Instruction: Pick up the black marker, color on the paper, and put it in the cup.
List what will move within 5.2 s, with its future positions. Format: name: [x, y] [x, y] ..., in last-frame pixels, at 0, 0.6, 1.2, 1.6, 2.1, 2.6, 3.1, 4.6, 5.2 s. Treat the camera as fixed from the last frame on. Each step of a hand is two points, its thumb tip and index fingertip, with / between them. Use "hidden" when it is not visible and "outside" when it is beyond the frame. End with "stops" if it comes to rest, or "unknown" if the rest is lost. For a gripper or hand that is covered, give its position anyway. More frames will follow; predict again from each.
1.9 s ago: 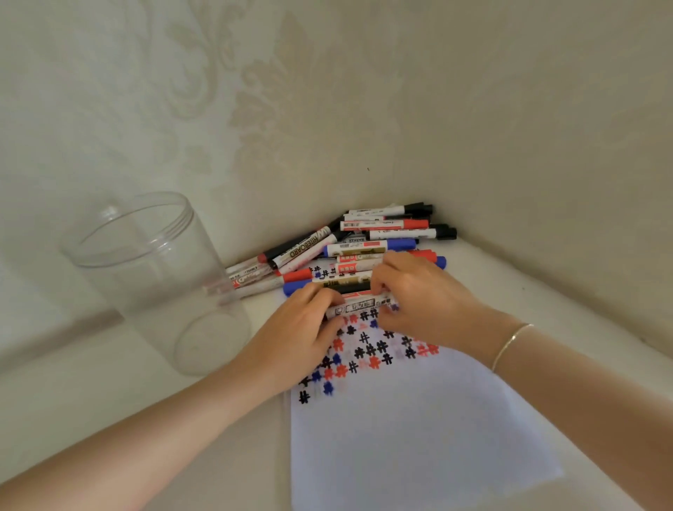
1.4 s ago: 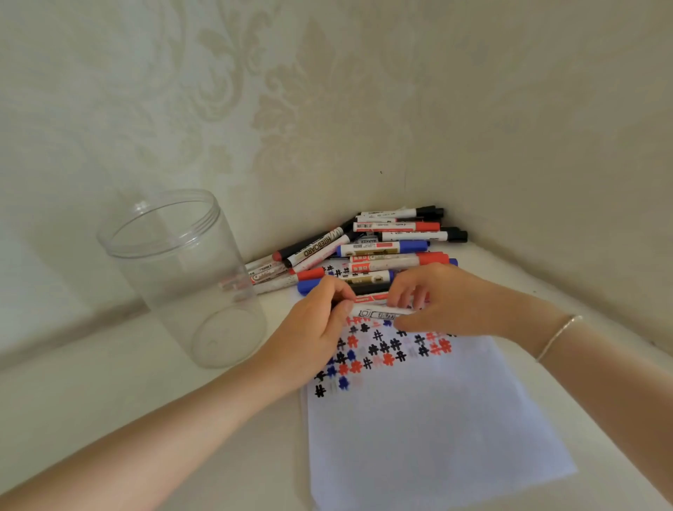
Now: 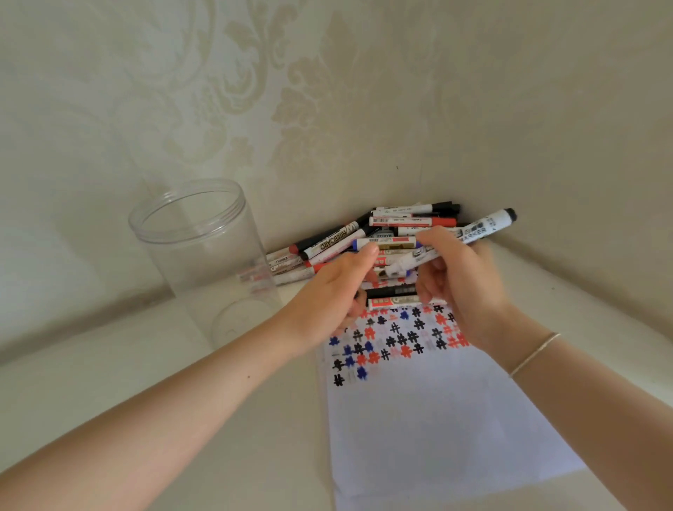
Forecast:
white marker with black cap: [450, 241] [429, 319] [427, 316] [418, 320] [420, 320] [428, 315] [433, 313] [424, 317] [372, 319]
left hand: [380, 244]/[381, 290] [358, 329]/[351, 329] [364, 334]/[351, 328] [363, 336]/[351, 328] [365, 336]/[350, 329] [365, 335]/[350, 329] [364, 337]/[350, 329] [364, 335]/[360, 307] [358, 316]/[356, 322]
right hand: [414, 238]/[413, 260] [379, 313]/[381, 321] [391, 319]/[404, 340] [375, 324]/[389, 344] [381, 326]/[400, 342] [395, 323]/[413, 342] [403, 323]/[420, 339] [410, 290]/[417, 310] [406, 291]/[406, 290]

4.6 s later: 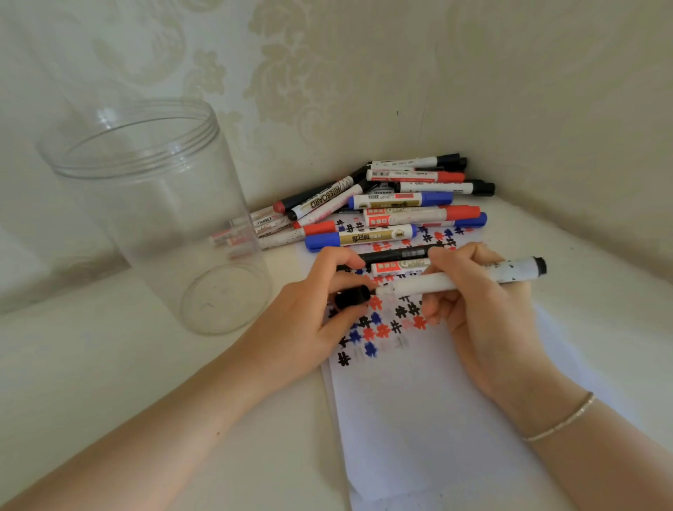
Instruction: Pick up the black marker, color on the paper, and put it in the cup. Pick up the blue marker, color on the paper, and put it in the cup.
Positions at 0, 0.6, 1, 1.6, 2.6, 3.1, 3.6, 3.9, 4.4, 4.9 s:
white marker with black cap: [454, 280] [390, 285] [390, 262] hidden [188, 234] [198, 251] stops
all-black marker: [397, 255] [397, 255] [397, 255] [397, 255] [326, 163] [369, 151] [473, 140] [519, 209] [471, 270] [468, 272]
left hand: [373, 304]/[371, 270] [370, 282]/[367, 289] [359, 216]/[342, 266] unknown
right hand: [430, 249]/[440, 273] [423, 251]/[424, 250] [416, 225]/[404, 224] [360, 96]/[348, 122] [282, 156]/[269, 133] [365, 166]/[362, 129] [401, 143]/[404, 161] [438, 209]/[434, 224] [419, 283]/[433, 298] [416, 288]/[435, 304]

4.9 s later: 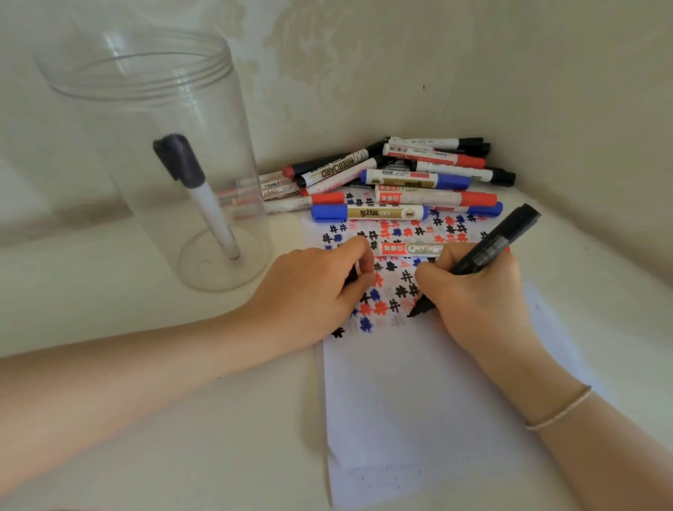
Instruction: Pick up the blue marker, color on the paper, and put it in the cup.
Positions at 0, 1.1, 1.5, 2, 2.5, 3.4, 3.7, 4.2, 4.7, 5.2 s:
all-black marker: [475, 259] [505, 253] [470, 262] [431, 256] outside [161, 120] [186, 196] [168, 175] stops
blue-capped marker with gold label: [370, 212] [370, 212] [370, 212] [370, 212] [370, 212] [330, 182] [315, 143] [368, 128] [479, 73] [539, 197]
left hand: [376, 270]/[369, 271] [376, 267]/[394, 224] [385, 283]/[402, 228] [411, 243]/[403, 272] outside/[368, 41] [195, 86]/[176, 79] [196, 187]/[198, 190] [335, 170]/[323, 139] [437, 134]/[417, 152] [422, 269]/[388, 211]
right hand: [419, 269]/[437, 287] [456, 222]/[450, 234] [435, 231]/[445, 257] [462, 217]/[445, 229] outside [317, 188]/[303, 171] [296, 148]/[287, 144] [342, 149]/[332, 150] [403, 61]/[409, 115] [462, 173]/[451, 190]

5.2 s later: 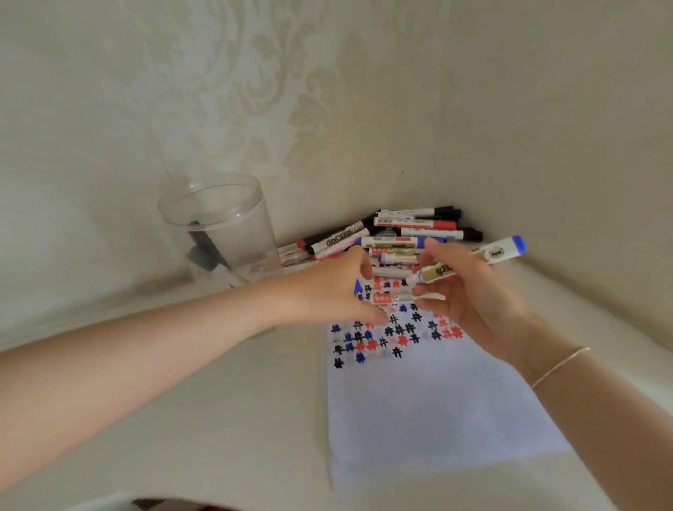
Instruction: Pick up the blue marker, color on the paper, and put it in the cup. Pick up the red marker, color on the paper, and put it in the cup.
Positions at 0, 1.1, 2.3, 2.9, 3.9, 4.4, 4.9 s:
blue-capped marker with gold label: [467, 261] [447, 297] [455, 296] [420, 296] [188, 154] [244, 252] [248, 263]
red-capped marker with red stripe: [304, 270] [304, 270] [304, 270] [304, 270] [304, 270] [303, 274] [396, 201]
left hand: [399, 316]/[374, 274] [380, 405]/[389, 309] [389, 321]/[391, 290] [401, 288]/[399, 311] [222, 130]/[189, 132] [248, 244]/[237, 240] [366, 256]/[341, 238]
right hand: [419, 246]/[414, 258] [416, 317]/[430, 327] [439, 278]/[434, 282] [429, 277]/[416, 287] [323, 238]/[318, 226] [319, 265]/[309, 252] [356, 216]/[368, 216]

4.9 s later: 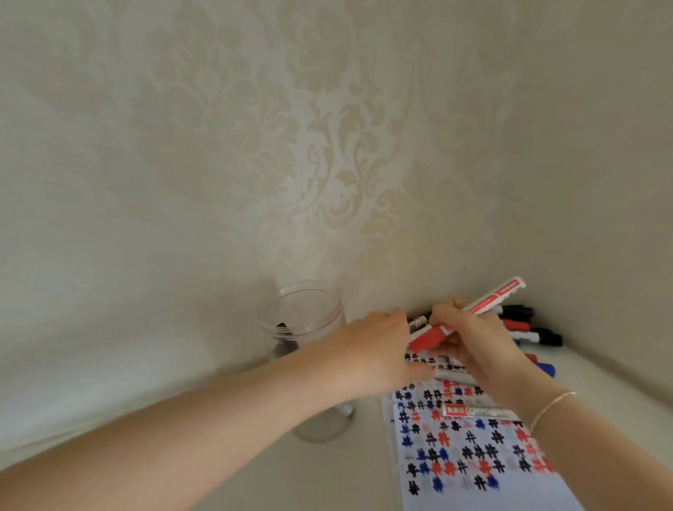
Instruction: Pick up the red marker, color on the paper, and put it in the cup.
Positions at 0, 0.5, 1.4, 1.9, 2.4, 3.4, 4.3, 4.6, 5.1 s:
red-capped marker with red stripe: [468, 313] [536, 343] [570, 438] [563, 436] [561, 435] [574, 435] [501, 444] [487, 442] [455, 346]
left hand: [441, 367]/[413, 344] [509, 378]/[503, 412] outside/[491, 442] outside/[492, 438] outside/[491, 435] outside/[492, 433] [474, 454]/[457, 454] [478, 459]/[470, 453] [469, 342]/[440, 313]
right hand: [425, 320]/[439, 323] [473, 339]/[499, 364] [515, 437]/[524, 451] [518, 437]/[536, 458] [520, 438]/[543, 460] [506, 406]/[520, 419] [509, 408]/[490, 433] [501, 402]/[516, 433] [473, 335]/[478, 351]

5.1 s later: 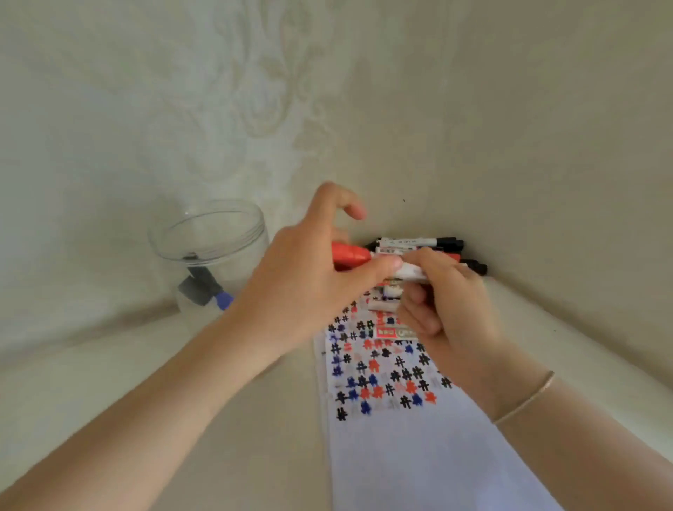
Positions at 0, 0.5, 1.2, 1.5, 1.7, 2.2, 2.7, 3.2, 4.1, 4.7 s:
red-capped marker with red stripe: [387, 266] [172, 110] [237, 287] [233, 287] stops
red-capped marker with red and grey label: [420, 332] [420, 332] [329, 282] [359, 268] [387, 262] [454, 281] [484, 274] [492, 341] [490, 341] [485, 342]
left hand: [404, 257]/[373, 225] [159, 44]/[124, 5] [241, 265]/[234, 271] [383, 252]/[346, 266] [384, 284]/[375, 292] [433, 296]/[437, 303] [434, 306]/[417, 315] [385, 324]/[364, 337] [383, 336]/[359, 349] [381, 335]/[360, 347]
right hand: [406, 257]/[410, 272] [353, 331]/[344, 296] [345, 229]/[341, 222] [387, 229]/[386, 225] [402, 231]/[404, 230] [403, 260]/[429, 286] [448, 242]/[465, 275] [435, 328]/[455, 346] [449, 347]/[461, 362] [448, 350]/[460, 366]

